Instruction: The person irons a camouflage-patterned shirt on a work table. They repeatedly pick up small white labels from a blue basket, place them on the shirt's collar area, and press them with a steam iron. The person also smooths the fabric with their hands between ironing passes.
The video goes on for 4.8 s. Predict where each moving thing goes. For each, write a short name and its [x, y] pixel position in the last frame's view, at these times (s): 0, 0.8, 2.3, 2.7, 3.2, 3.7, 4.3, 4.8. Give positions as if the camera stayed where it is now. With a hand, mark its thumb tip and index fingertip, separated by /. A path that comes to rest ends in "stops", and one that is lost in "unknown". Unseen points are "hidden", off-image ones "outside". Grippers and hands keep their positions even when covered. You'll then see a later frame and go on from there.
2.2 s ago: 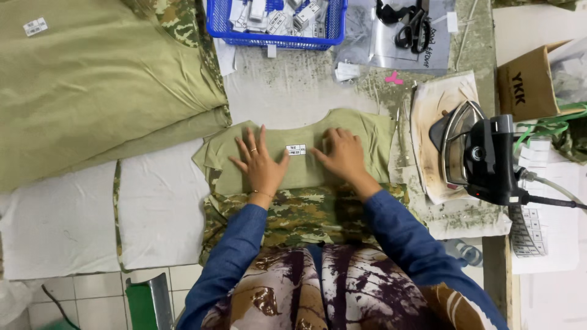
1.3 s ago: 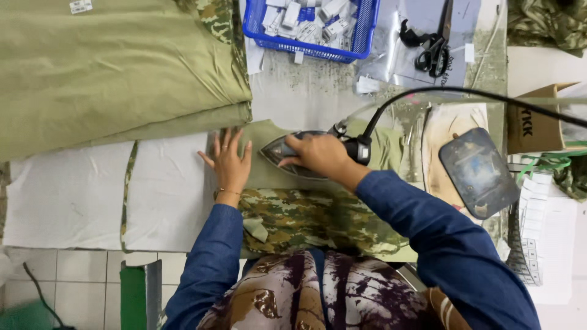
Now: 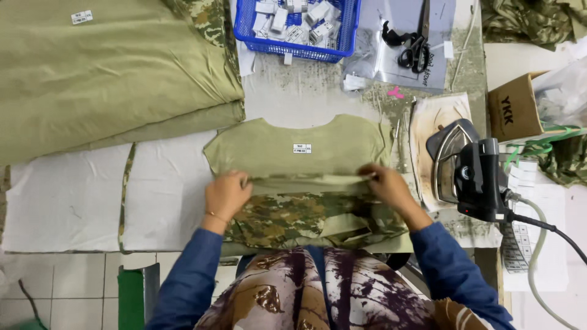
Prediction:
black steam iron: [472, 176] [472, 176] [472, 176] [472, 176] [472, 176] [472, 176] [469, 168] [292, 148]
olive and camouflage shirt panel: [307, 197] [303, 153] stops
small white label: hidden hidden [313, 165] [303, 159] [298, 153] stops
left hand: [252, 187]/[245, 185] [260, 123]/[260, 117] [315, 150]/[315, 139] [291, 156]/[290, 147] [286, 153]/[258, 127] [288, 155]/[257, 124] [242, 145]/[228, 128] [231, 143]/[219, 131]
right hand: [369, 184]/[357, 171] [345, 136]/[345, 125] [316, 160]/[309, 151] [305, 156]/[312, 146] [306, 156]/[321, 147] [307, 153]/[322, 144] [474, 134]/[495, 143] [262, 156]/[264, 135]

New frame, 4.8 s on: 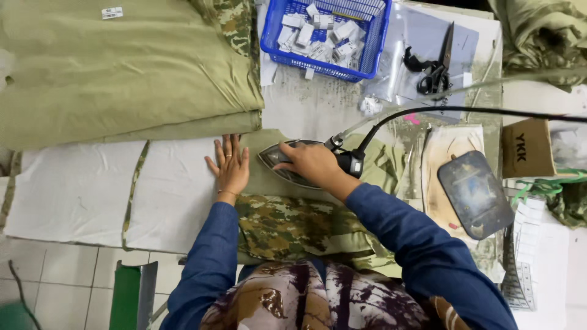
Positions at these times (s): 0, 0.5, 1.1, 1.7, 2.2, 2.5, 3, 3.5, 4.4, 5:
black steam iron: [310, 163] [468, 197] [485, 213] stops
olive and camouflage shirt panel: [307, 227] [307, 227] [318, 231] [316, 188] [319, 171] stops
small white label: hidden hidden hidden hidden hidden hidden hidden [372, 103] [316, 163] [315, 163]
left hand: [247, 150]/[235, 136] [256, 151]/[243, 138] [334, 235]/[331, 223] [256, 171]/[253, 161] [269, 135]/[264, 131] [290, 160]/[303, 145] [286, 155]/[280, 132] [284, 154]/[278, 131] [308, 164]/[277, 135] [307, 164]/[286, 137]
right hand: [280, 169]/[284, 148] [467, 166]/[489, 168] [346, 236]/[346, 230] [382, 183]/[383, 170] [380, 146]/[391, 139] [346, 166]/[346, 149] [366, 143]/[369, 144] [374, 108]/[376, 96] [326, 166]/[340, 159] [334, 166]/[347, 155]

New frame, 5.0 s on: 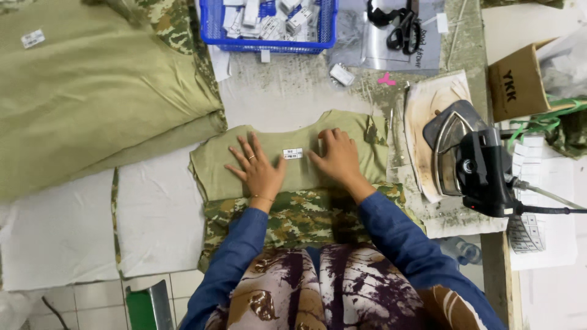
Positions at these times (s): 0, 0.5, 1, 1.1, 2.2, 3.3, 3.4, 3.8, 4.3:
black steam iron: [476, 168] [459, 154] [300, 151] [323, 149] [476, 166] stops
olive and camouflage shirt panel: [307, 218] [307, 218] [307, 218] [307, 218] [307, 216] [294, 160] stops
left hand: [282, 158]/[252, 135] [240, 152]/[223, 136] [211, 155]/[212, 140] [209, 154]/[212, 139] [270, 227]/[269, 217] [247, 142]/[243, 127] [274, 165]/[272, 145] [261, 153]/[247, 132] [259, 153]/[245, 132]
right hand: [308, 155]/[321, 139] [442, 125]/[464, 122] [267, 159]/[269, 132] [296, 148]/[302, 122] [353, 217]/[352, 203] [335, 131]/[339, 118] [327, 144]/[330, 125] [348, 73]/[345, 75] [347, 69]/[353, 63]

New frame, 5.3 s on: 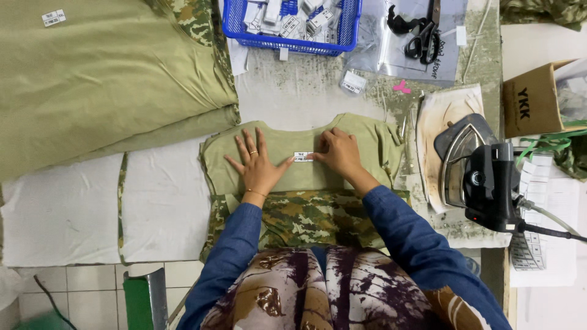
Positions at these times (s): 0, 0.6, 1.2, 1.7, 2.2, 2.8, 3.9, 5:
black steam iron: [483, 180] [483, 180] [472, 172] [299, 163] [474, 169] [489, 186] stops
olive and camouflage shirt panel: [310, 220] [310, 220] [310, 220] [310, 220] [310, 220] [310, 218] [299, 162] [306, 163]
left hand: [291, 159]/[258, 129] [293, 164]/[260, 130] [244, 150]/[223, 132] [235, 151]/[222, 136] [295, 219]/[289, 192] [314, 229]/[310, 217] [241, 129]/[233, 125] [281, 155]/[274, 130]
right hand: [312, 158]/[322, 146] [311, 159]/[325, 146] [481, 139]/[501, 144] [273, 179]/[272, 154] [481, 134]/[504, 146] [332, 209]/[335, 209] [357, 121]/[365, 108] [363, 76]/[366, 65]

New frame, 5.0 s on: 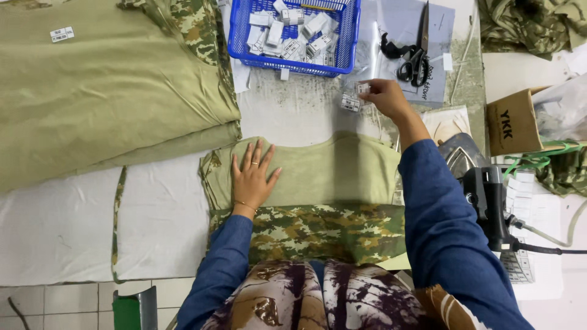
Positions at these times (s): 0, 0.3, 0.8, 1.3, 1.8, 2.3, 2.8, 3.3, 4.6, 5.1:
black steam iron: [483, 202] [483, 202] [483, 202] [483, 202] [483, 202] [481, 195] [316, 174] [448, 176] [481, 191] [481, 191]
olive and camouflage shirt panel: [316, 234] [316, 234] [316, 234] [316, 234] [316, 234] [316, 234] [316, 234] [316, 234] [310, 182] [299, 174]
small white label: [363, 88] [353, 106] [305, 169] [305, 169] [304, 169] [305, 170] [305, 170] [305, 170] hidden hidden
right hand: [359, 97]/[361, 87] [358, 112]/[357, 104] [316, 172]/[332, 161] [316, 174]/[332, 163] [316, 175]/[333, 164] [483, 166]/[511, 168] [284, 192]/[284, 168] [431, 143]/[448, 140] [369, 155]/[374, 151] [351, 139]/[357, 138]

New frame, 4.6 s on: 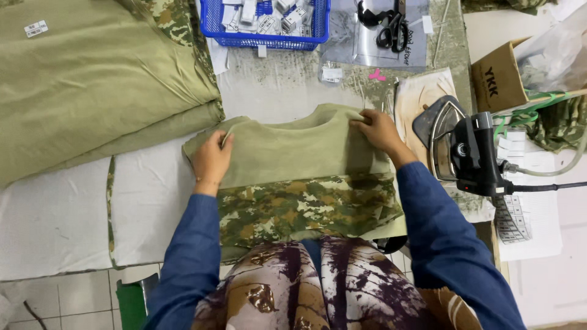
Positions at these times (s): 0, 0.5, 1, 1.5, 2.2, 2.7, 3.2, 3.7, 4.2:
small white label: hidden hidden hidden [342, 60] [293, 158] [288, 149] stops
left hand: [232, 137]/[226, 138] [230, 129]/[217, 129] [264, 143]/[254, 121] [256, 139]/[243, 118] [295, 167]/[294, 163] [282, 152]/[252, 127] [280, 154]/[251, 126] [282, 152]/[254, 126] [235, 148]/[217, 130]
right hand: [352, 124]/[358, 120] [334, 110]/[339, 108] [333, 66]/[334, 62] [346, 59]/[346, 54] [292, 156]/[303, 129] [297, 146]/[308, 139] [300, 148]/[315, 137] [300, 146]/[316, 137] [469, 115]/[488, 111]

